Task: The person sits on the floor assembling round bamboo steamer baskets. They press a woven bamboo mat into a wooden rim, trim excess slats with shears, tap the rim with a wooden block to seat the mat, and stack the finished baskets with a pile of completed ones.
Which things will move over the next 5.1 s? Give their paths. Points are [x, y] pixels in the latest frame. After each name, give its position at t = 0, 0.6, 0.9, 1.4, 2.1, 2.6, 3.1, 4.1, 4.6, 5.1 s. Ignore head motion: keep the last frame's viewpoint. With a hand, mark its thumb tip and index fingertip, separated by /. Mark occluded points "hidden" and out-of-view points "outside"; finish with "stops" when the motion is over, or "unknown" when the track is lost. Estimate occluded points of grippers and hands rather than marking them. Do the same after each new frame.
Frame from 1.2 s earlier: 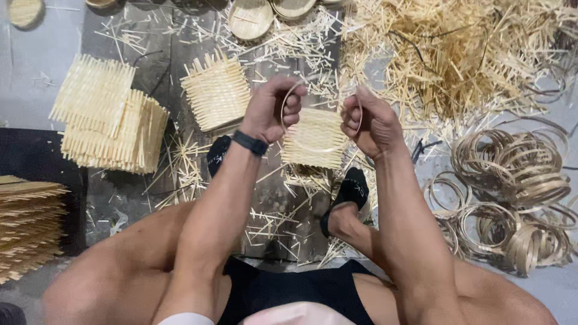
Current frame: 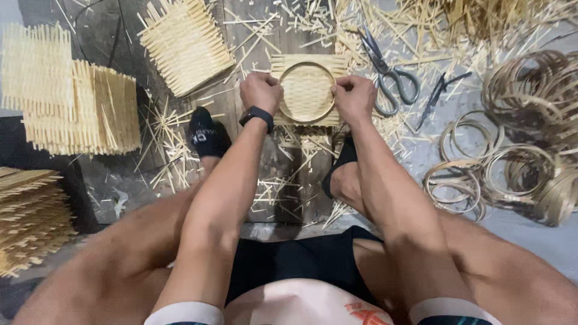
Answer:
thin bamboo rim ring: [307, 91] [308, 94] [307, 97] [313, 99] [313, 102] [306, 93] [311, 93] [308, 83] stops
large metal shears: [387, 74] [387, 74] [387, 74] [387, 74] [387, 74] [387, 74] [387, 74] [383, 92] [354, 97] [364, 93]
left hand: [277, 83]/[277, 79] [282, 89]/[276, 83] [283, 91]/[276, 86] [319, 68]/[318, 62] [317, 60]/[314, 64] [292, 52]/[279, 49] [301, 68]/[283, 50] [321, 103]/[309, 68] [316, 101]/[292, 71] [306, 103]/[305, 71]
right hand: [334, 86]/[336, 83] [331, 86]/[337, 81] [329, 89]/[333, 83] [302, 118]/[298, 130] [331, 79]/[334, 90] [300, 53]/[306, 58] [336, 30]/[340, 30] [376, 113]/[383, 102] [362, 109]/[381, 100] [374, 98]/[385, 90]

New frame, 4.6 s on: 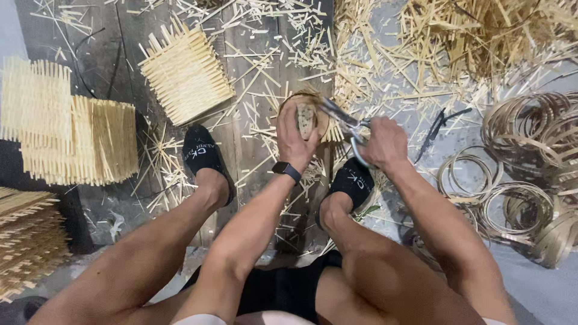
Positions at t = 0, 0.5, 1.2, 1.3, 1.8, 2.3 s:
large metal shears: [352, 125] [362, 121] [357, 117] [361, 115] [364, 118] [352, 115]
left hand: [314, 131]/[290, 103] [304, 132]/[303, 102] [320, 135]/[318, 111] [318, 133]/[318, 110] [315, 135]/[319, 114] [313, 135]/[291, 104]
right hand: [359, 138]/[379, 129] [371, 129]/[382, 121] [360, 129]/[381, 122] [361, 130]/[386, 120] [363, 134]/[388, 117] [360, 128]/[377, 114]

